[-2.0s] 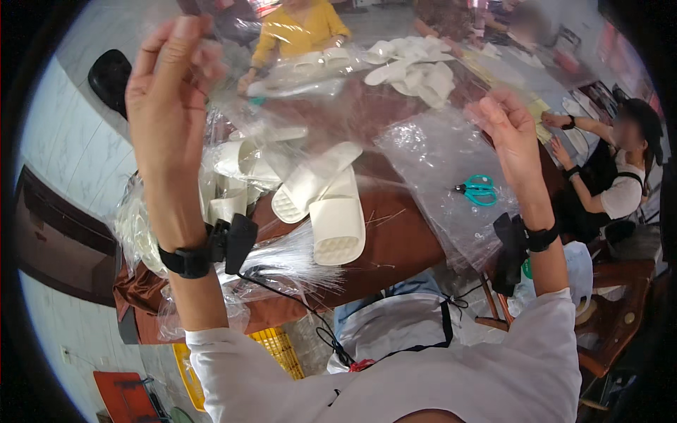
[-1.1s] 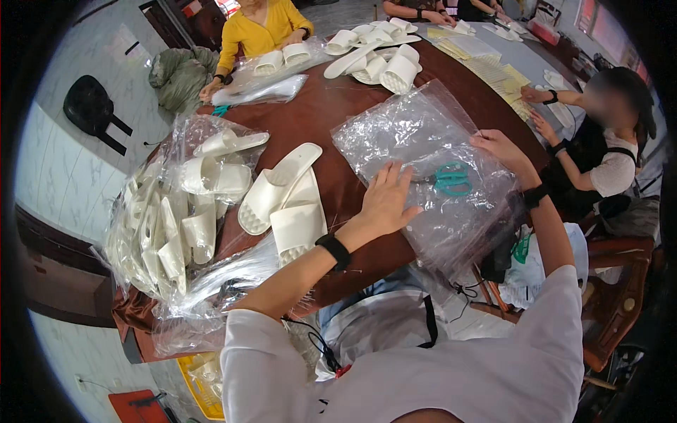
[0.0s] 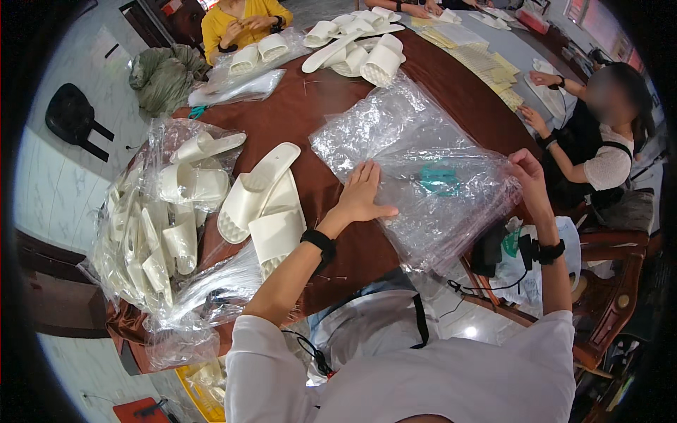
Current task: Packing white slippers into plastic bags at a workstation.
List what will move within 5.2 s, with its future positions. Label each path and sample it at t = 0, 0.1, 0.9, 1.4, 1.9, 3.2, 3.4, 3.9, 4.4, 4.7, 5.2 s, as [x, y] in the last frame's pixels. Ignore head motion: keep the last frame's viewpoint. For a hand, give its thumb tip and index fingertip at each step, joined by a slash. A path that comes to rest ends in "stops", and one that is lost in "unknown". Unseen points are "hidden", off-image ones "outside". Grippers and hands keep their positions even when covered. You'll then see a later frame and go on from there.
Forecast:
clear plastic bag: [418, 174] [415, 173] [417, 169] [413, 172] [400, 169] [281, 223] stops
teal-handled scissors: [434, 179] [434, 179] [467, 194] [478, 227] [415, 191] stops
pair of white slippers: [268, 206] [268, 206] [268, 206] [268, 206] [268, 206] [268, 206] [268, 206] [264, 227] [263, 242] [257, 240] [385, 203]
left hand: [393, 213]/[373, 164] [392, 214]/[372, 165] [394, 211]/[372, 162] [391, 212]/[372, 162] [392, 211]/[369, 165] [297, 319]/[283, 291] [281, 300]/[266, 284] [282, 277]/[278, 272] [268, 280]/[267, 268] [250, 289]/[255, 275] [322, 274]/[320, 255]
right hand: [509, 164]/[513, 162] [515, 167]/[517, 164] [482, 206]/[482, 186] [495, 238]/[495, 220] [453, 161]/[455, 157] [379, 196]/[375, 190] [299, 221]/[300, 211] [268, 204]/[267, 194] [269, 225]/[271, 211] [266, 219]/[270, 207] [423, 186]/[419, 169]

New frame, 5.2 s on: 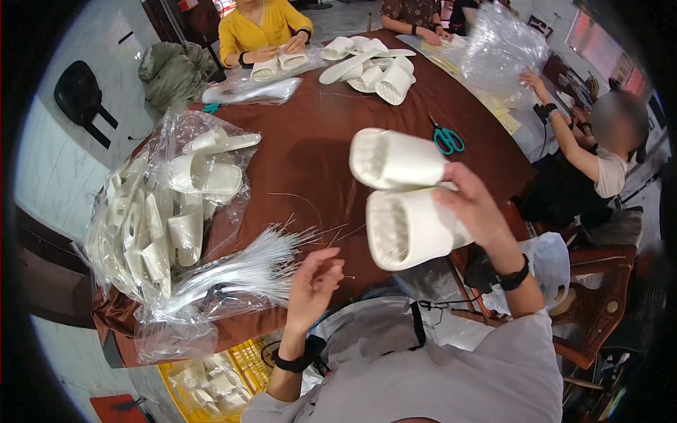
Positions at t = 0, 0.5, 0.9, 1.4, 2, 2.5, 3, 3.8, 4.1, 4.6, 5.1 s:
teal-handled scissors: [444, 136] [444, 136] [444, 136] [446, 136] [400, 206] stops
pair of white slippers: [415, 198] [496, 147] [494, 146] stops
clear plastic bag: [208, 164] [208, 164] [208, 164] [208, 164] [208, 164] [206, 160] [210, 162] [254, 201] [258, 204] [283, 223] [290, 221]
white slipper: [221, 142] [221, 142] [221, 142] [221, 142] [221, 142] [222, 143] [231, 148] [274, 189] [276, 189] [295, 194] [299, 199]
white slipper: [205, 177] [205, 177] [205, 177] [205, 177] [205, 177] [206, 176] [221, 181] [249, 222] [252, 224] [279, 232] [290, 237]
left hand: [337, 269]/[335, 252] [382, 295]/[382, 274] [347, 297]/[346, 278] [315, 302]/[313, 284] [187, 277]/[184, 255] [205, 185]/[205, 193] [204, 183]/[207, 183] [258, 272]/[246, 244] [256, 261]/[256, 253] [293, 174]/[291, 178] [295, 177]/[296, 177]
right hand: [437, 192]/[434, 177] [503, 135]/[502, 131] [491, 137]/[502, 131] [439, 155]/[445, 140] [411, 231]/[407, 218] [374, 255]/[366, 247] [373, 256]/[367, 248] [291, 258]/[289, 263] [287, 248]/[282, 253] [310, 264]/[307, 267] [316, 258]/[314, 259]

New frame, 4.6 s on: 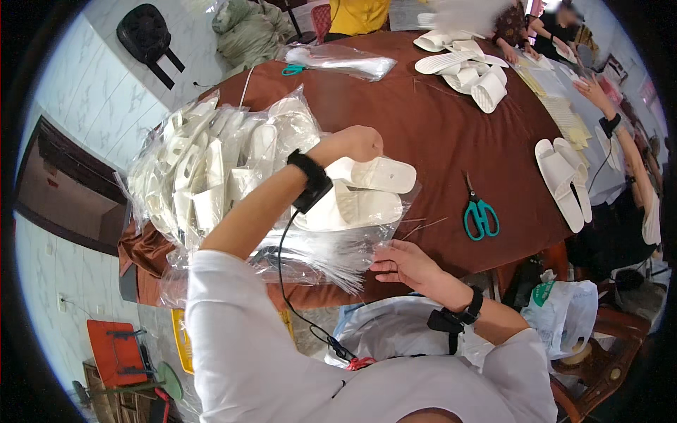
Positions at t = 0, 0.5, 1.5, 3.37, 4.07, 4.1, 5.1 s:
teal-handled scissors: [478, 214] [478, 214] [478, 214] [478, 214] [478, 214] [478, 214] [531, 221]
clear plastic bag: [354, 201] [359, 200] [355, 105] [452, 208] [451, 217] [449, 216] [480, 198]
white slipper: [372, 174] [372, 180] [320, 91] [304, 229] stops
white slipper: [349, 209] [356, 217] [361, 130] [375, 194] stops
left hand: [377, 154]/[373, 158] [373, 158]/[373, 157] [275, 43]/[273, 39] [453, 259]/[454, 213] [442, 304]/[458, 266] unknown
right hand: [376, 250]/[371, 251] [384, 246]/[380, 246] [447, 166]/[447, 161] [510, 188]/[507, 189] [504, 192]/[497, 197] [499, 201]/[493, 203] [533, 234]/[540, 228]

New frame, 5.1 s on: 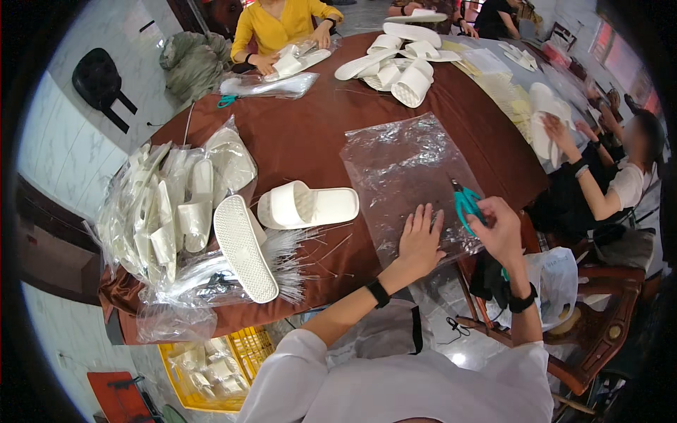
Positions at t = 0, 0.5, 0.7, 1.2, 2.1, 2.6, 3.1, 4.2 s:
teal-handled scissors: [465, 203] [452, 179] stops
clear plastic bag: [415, 190] [428, 183] [434, 182] stops
white slipper: [245, 249] [245, 249] [245, 249] [249, 248] [340, 161] [354, 169] [351, 217] [362, 202]
white slipper: [308, 206] [308, 206] [308, 206] [308, 206] [309, 206] [317, 205] [312, 266] [330, 238]
left hand: [443, 252]/[439, 212] [461, 261]/[455, 221] [406, 301]/[403, 253] [261, 283]/[236, 267] [296, 224]/[270, 204] [290, 213]/[284, 209] [285, 238]/[284, 238] [262, 233]/[266, 228]
right hand: [475, 216]/[482, 208] [459, 188]/[466, 180] [463, 186]/[471, 176] [334, 254]/[332, 235] [360, 179]/[354, 180] [379, 180]/[371, 186] [383, 230]/[376, 233] [353, 232]/[361, 220]

